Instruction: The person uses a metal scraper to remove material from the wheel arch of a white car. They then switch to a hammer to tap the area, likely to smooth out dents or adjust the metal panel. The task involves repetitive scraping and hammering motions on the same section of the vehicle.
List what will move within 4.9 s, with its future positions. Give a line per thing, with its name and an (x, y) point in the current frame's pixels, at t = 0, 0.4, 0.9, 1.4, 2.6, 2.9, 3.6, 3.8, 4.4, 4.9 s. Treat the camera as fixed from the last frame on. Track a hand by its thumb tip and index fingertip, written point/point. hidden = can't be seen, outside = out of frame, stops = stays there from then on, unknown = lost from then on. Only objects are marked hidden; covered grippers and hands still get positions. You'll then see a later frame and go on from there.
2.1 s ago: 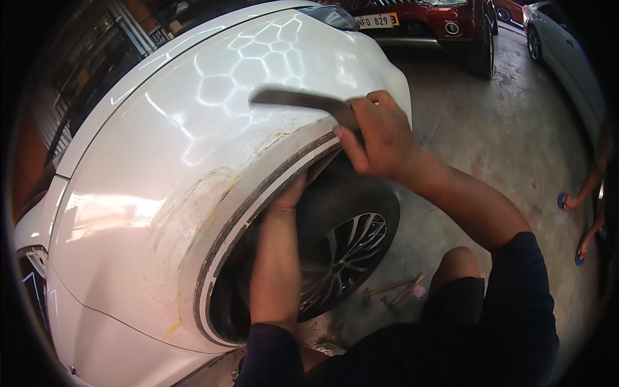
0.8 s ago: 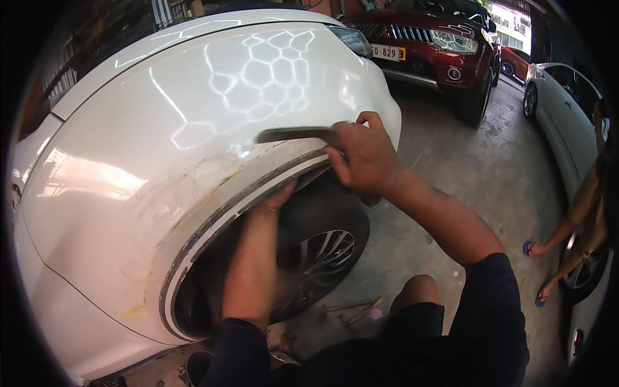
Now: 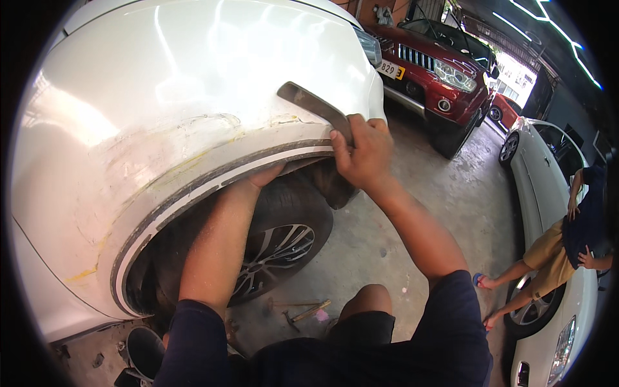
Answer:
flat bent metal scraper: (322, 108) (350, 101) (330, 116) (368, 113) (332, 119) (292, 131) (332, 140) (337, 118) (292, 140) (297, 135)
left hand: (240, 128)/(266, 113) (243, 128)/(267, 113) (274, 127)/(282, 119) (228, 126)/(251, 115) unknown
right hand: (336, 136)/(348, 131) (348, 135)/(351, 130) (323, 152)/(332, 145) (358, 139)/(359, 140) (329, 160)/(340, 145) (304, 164)/(320, 144) (333, 172)/(344, 148) (329, 160)/(340, 144) (315, 163)/(327, 150) (314, 160)/(329, 151)

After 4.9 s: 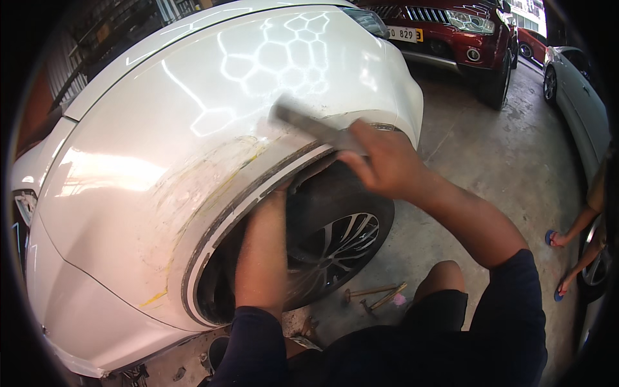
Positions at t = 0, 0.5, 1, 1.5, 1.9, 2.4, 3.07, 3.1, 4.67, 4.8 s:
flat bent metal scraper: (319, 131) (330, 118) (347, 92) (346, 83) (328, 117) (327, 114) (339, 86) (331, 105) (321, 98) (317, 123)
left hand: (241, 145)/(263, 125) (249, 145)/(269, 126) (258, 142)/(282, 119) (262, 141)/(283, 120) (268, 137)/(291, 119) (273, 136)/(301, 117) (268, 135)/(291, 119) (268, 135)/(291, 119) (267, 152)/(290, 135) (260, 153)/(284, 135)
right hand: (341, 150)/(355, 137) (345, 140)/(359, 130) (353, 126)/(367, 119) (355, 119)/(368, 114) (348, 138)/(363, 128) (344, 132)/(362, 122) (348, 124)/(367, 116) (346, 128)/(366, 120) (338, 131)/(356, 121) (337, 143)/(352, 128)

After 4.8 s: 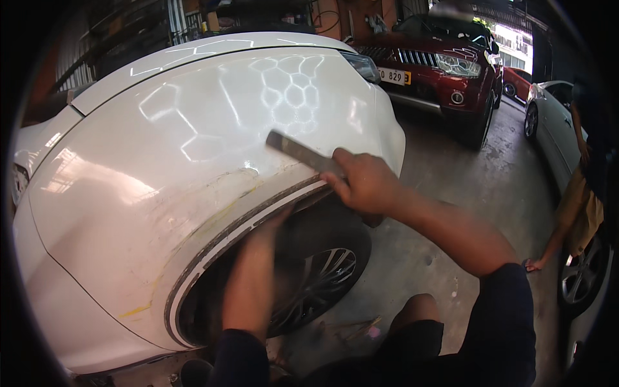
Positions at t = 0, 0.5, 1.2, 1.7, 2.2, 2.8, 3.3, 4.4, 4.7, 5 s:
flat bent metal scraper: (309, 158) (302, 156) (321, 142) (335, 135) (340, 132) (335, 141) (329, 141) (322, 133) (335, 128) (330, 125)
left hand: (249, 181)/(275, 165) (248, 171)/(272, 159) (250, 158)/(276, 144) (265, 156)/(291, 144) (280, 148)/(315, 139) (268, 159)/(294, 143) (266, 161)/(291, 145) (293, 174)/(276, 162) (288, 177)/(277, 162) (264, 168)/(277, 154)
right hand: (326, 178)/(340, 165) (324, 173)/(338, 162) (337, 167)/(351, 163) (341, 161)/(356, 158) (350, 157)/(364, 154) (349, 159)/(363, 155) (344, 161)/(360, 156) (334, 161)/(348, 157) (338, 157)/(350, 153) (334, 158)/(343, 150)

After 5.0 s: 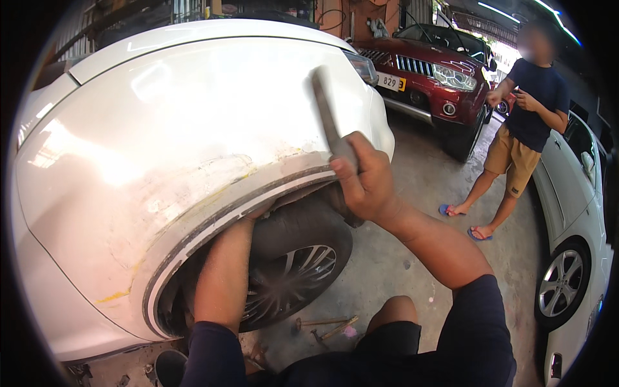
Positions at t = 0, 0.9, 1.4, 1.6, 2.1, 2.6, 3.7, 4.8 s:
flat bent metal scraper: (329, 124) (309, 126) (300, 114) (289, 143) (296, 140) (290, 151) (278, 153) (289, 142)
left hand: (254, 161)/(268, 148) (226, 154)/(250, 144) (227, 161)/(250, 149) (227, 161)/(251, 150) (220, 155)/(250, 142) (208, 155)/(237, 139) (246, 157)/(258, 146) (210, 162)/(243, 147)
right hand: (329, 157)/(338, 150) (317, 158)/(330, 153) (313, 145)/(325, 140) (306, 163)/(322, 157) (311, 160)/(328, 156) (307, 173)/(325, 167) (298, 176)/(319, 162) (304, 169)/(325, 160)

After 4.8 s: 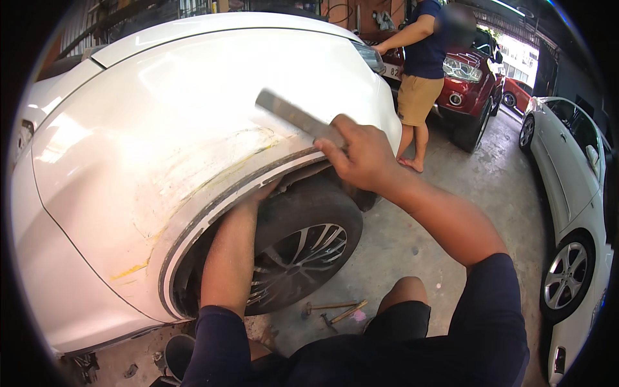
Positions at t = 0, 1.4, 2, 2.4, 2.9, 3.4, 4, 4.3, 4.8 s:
flat bent metal scraper: (305, 121) (388, 225) (360, 166) (310, 123) (297, 126) (292, 135) (314, 111) (307, 127) (317, 116)
right hand: (318, 144)/(337, 137) (389, 236)/(387, 245) (369, 188)/(378, 185) (319, 149)/(335, 145) (314, 148)/(328, 136) (310, 156)/(329, 149) (315, 141)/(329, 129) (311, 143)/(327, 135) (315, 142)/(334, 135)

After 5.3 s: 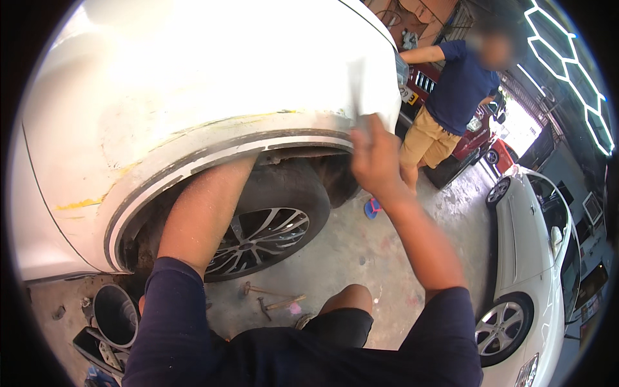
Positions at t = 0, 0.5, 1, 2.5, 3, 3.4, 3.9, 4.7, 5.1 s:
flat bent metal scraper: (357, 102) (339, 113) (324, 117) (331, 137) (327, 138) (346, 151) (384, 187) hidden hidden
right hand: (349, 124)/(361, 125) (340, 135)/(355, 135) (333, 144)/(350, 142) (324, 157)/(332, 161) (316, 158)/(326, 162) (328, 161)/(337, 159) (367, 198)/(363, 203) (305, 303)/(309, 302) (310, 317)/(318, 318)

